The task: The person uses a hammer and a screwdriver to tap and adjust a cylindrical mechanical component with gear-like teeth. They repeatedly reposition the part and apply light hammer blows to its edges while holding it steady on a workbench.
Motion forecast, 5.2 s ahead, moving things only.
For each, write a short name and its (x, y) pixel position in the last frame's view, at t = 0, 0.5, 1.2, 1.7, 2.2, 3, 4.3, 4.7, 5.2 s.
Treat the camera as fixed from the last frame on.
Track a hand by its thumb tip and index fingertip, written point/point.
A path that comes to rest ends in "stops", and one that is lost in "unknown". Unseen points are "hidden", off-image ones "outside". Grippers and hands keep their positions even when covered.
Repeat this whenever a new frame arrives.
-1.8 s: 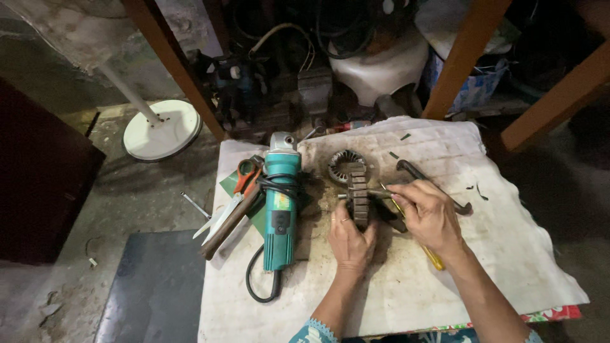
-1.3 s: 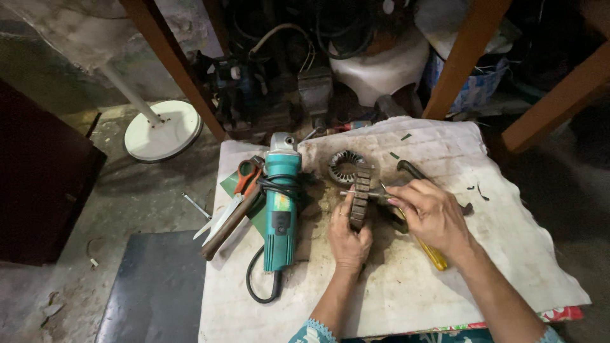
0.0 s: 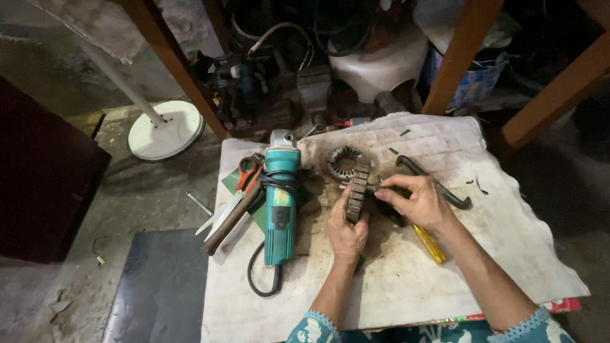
olive-handled screwdriver: (387, 189) (389, 189) (438, 211) stops
small dark piece of sandpaper: (391, 212) (391, 212) (394, 213) (421, 223) (374, 191) (368, 179) hidden hidden hidden
left hand: (363, 211)/(348, 185) (365, 212)/(350, 184) (366, 210)/(351, 182) (366, 212)/(350, 182) (374, 210)/(350, 180) (370, 212)/(361, 188) (367, 208)/(353, 183) stops
right hand: (382, 196)/(385, 190) (384, 198)/(391, 184) (395, 219)/(405, 206) (409, 214)/(415, 210) (360, 184)/(363, 179) (361, 189)/(359, 175) (364, 197)/(363, 186) (363, 202)/(363, 188) (361, 203)/(361, 191)

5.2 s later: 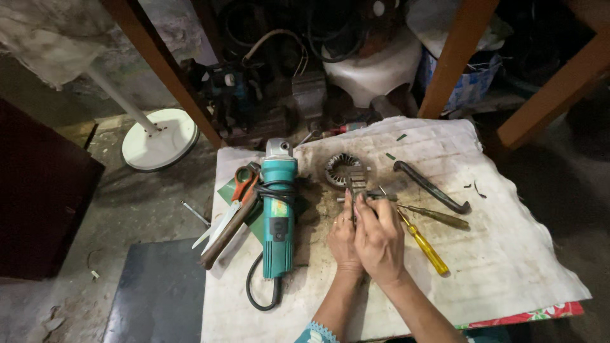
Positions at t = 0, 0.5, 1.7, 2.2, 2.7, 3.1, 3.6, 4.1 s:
right hand: (359, 211)/(359, 198) (356, 213)/(355, 198) (364, 201)/(360, 188) (364, 192)/(361, 186) (363, 207)/(359, 196) (362, 214)/(359, 200) (355, 192)/(361, 191) (351, 197)/(359, 178)

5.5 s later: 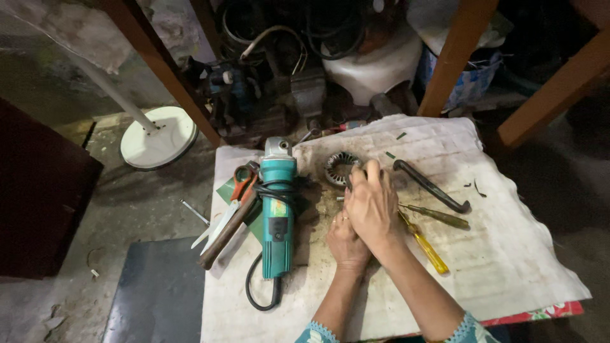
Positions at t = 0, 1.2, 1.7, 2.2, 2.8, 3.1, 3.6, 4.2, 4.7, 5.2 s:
small dark piece of sandpaper: hidden hidden hidden (421, 194) (407, 213) (400, 219) (390, 196) (366, 190) hidden hidden
left hand: (371, 218)/(350, 195) (375, 223)/(346, 192) (372, 221)/(346, 193) (370, 212)/(344, 186) (386, 204)/(346, 187) (381, 210)/(344, 186) (378, 215)/(346, 184) (371, 206)/(347, 179) (372, 211)/(347, 180) (374, 212)/(346, 181)
right hand: (351, 186)/(356, 170) (363, 191)/(357, 174) (362, 191)/(355, 175) (423, 199)/(422, 191) (399, 213)/(406, 202) (393, 216)/(400, 213) (371, 191)/(374, 181) (361, 194)/(360, 175) (365, 192)/(366, 185) (366, 189)/(359, 179)

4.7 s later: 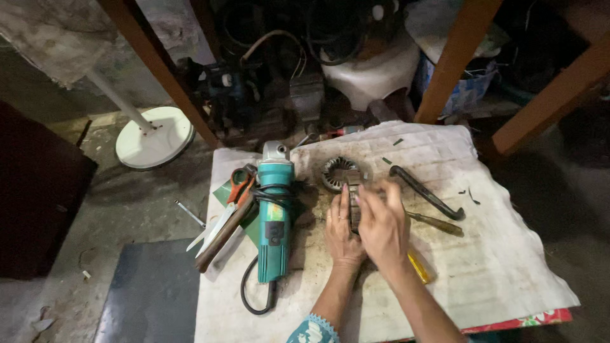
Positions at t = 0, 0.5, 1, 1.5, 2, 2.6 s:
right hand: (362, 198)/(363, 191) (363, 195)/(356, 185) (357, 190)/(356, 181) (354, 186)/(358, 178) (350, 182)/(356, 175) (344, 168)/(347, 171)

